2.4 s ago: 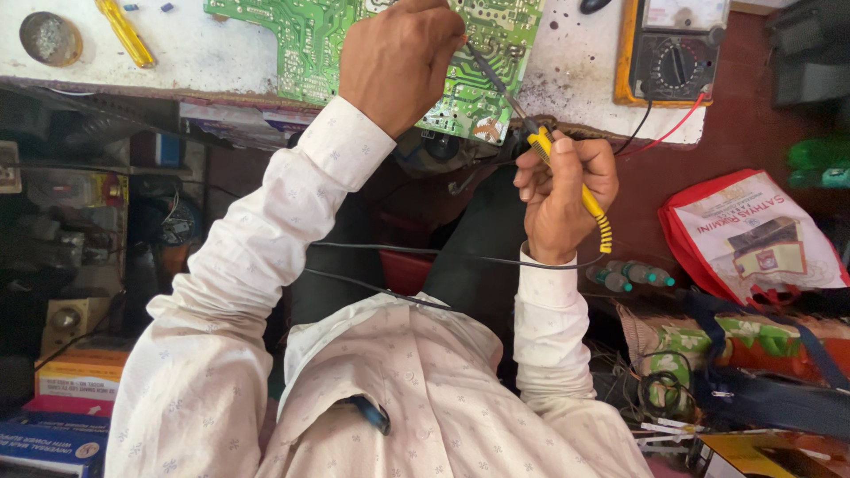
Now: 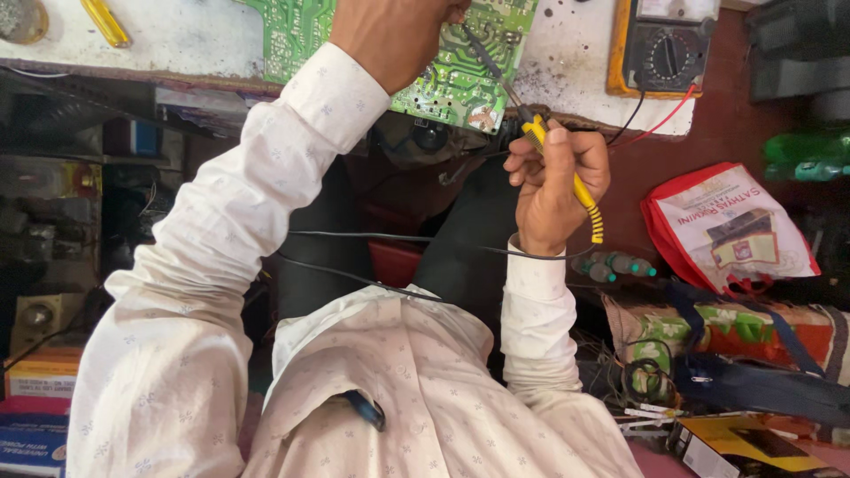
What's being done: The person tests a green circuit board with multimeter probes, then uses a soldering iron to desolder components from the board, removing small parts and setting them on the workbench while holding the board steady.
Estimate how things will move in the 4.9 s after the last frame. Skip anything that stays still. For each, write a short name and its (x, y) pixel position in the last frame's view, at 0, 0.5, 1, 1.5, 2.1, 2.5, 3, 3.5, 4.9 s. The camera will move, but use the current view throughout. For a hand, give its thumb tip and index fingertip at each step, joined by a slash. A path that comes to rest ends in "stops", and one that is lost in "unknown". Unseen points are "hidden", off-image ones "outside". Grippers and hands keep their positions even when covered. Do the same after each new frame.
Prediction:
yellow-handled soldering iron: (535, 129) (532, 130) (530, 130) (553, 130) (596, 169) (482, 212) (436, 226) (437, 226) (590, 159)
small copper-colored component: hidden hidden hidden (377, 102) (374, 145) (355, 136) (357, 136) (358, 139) (361, 156)
right hand: (564, 133)/(556, 137) (556, 135)/(549, 139) (555, 136)/(548, 140) (583, 131)/(562, 136) (622, 175)/(600, 171) (498, 221)/(508, 212) (446, 236)/(450, 225) (445, 237)/(449, 227) (615, 169)/(604, 167)

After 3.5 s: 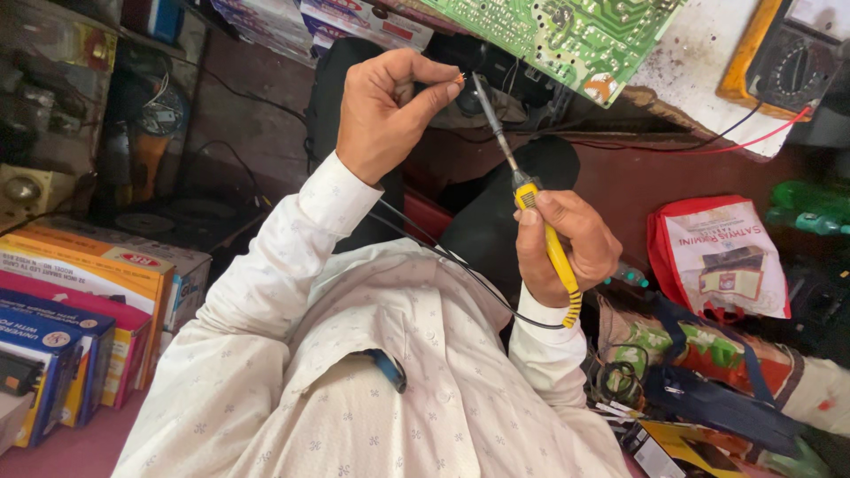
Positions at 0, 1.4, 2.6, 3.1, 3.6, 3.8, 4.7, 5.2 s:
yellow-handled soldering iron: (527, 195) (678, 163) (647, 99) (634, 98) (662, 174) (691, 171) outside outside
small copper-colored component: (458, 80) (446, 100) (418, 100) (414, 101) (388, 106) hidden hidden hidden
left hand: (454, 87)/(454, 75) (439, 101)/(438, 88) (414, 99)/(420, 93) (407, 103)/(413, 97) (379, 101)/(382, 94) (363, 102)/(371, 97) (270, 128)/(270, 122) (285, 140)/(285, 134)
right hand: (531, 208)/(542, 199) (703, 178)/(688, 174) (645, 115)/(663, 104) (623, 126)/(639, 106) (687, 187)/(668, 177) (718, 180)/(693, 171) outside (497, 3)/(502, 10)

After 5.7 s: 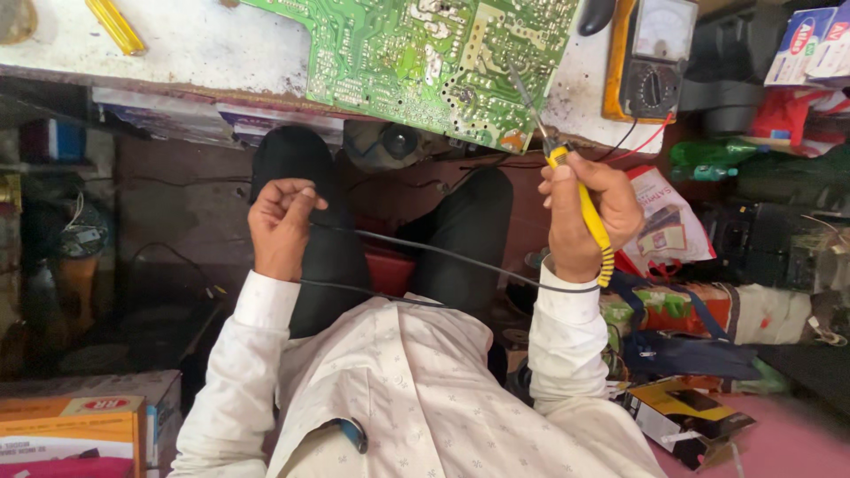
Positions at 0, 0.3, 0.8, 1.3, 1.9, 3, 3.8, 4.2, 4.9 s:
yellow-handled soldering iron: (558, 157) (555, 155) (558, 152) (560, 153) (594, 183) (555, 149) (553, 144) (558, 142) (572, 182)
right hand: (566, 170)/(574, 162) (561, 168)/(569, 159) (562, 164)/(569, 155) (572, 162)/(573, 161) (612, 182)/(595, 180) (560, 161)/(569, 151) (558, 156)/(568, 149) (568, 150)/(572, 149) (599, 180)/(583, 182)

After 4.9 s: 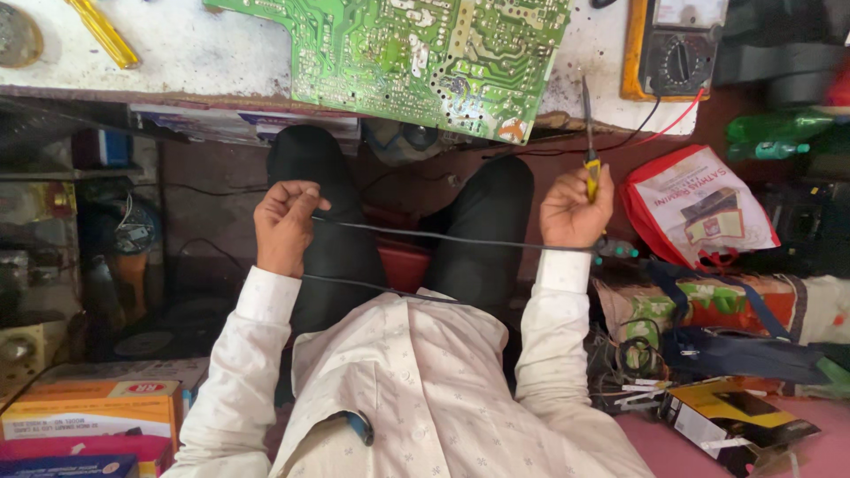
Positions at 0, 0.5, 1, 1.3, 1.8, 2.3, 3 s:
yellow-handled soldering iron: (592, 169) (568, 144) (567, 140) (573, 139) (577, 136) (594, 162) (570, 143)
left hand: (312, 191)/(313, 190) (330, 191)/(330, 189) (327, 192)/(327, 191) (324, 193)/(324, 193) (322, 196)/(322, 194) (336, 216)/(336, 214) (340, 236)/(350, 236)
right hand: (623, 165)/(604, 168) (582, 155)/(588, 150) (581, 149)/(585, 147) (595, 145)/(593, 149) (606, 128)/(594, 131) (621, 168)/(602, 164) (583, 153)/(592, 147)

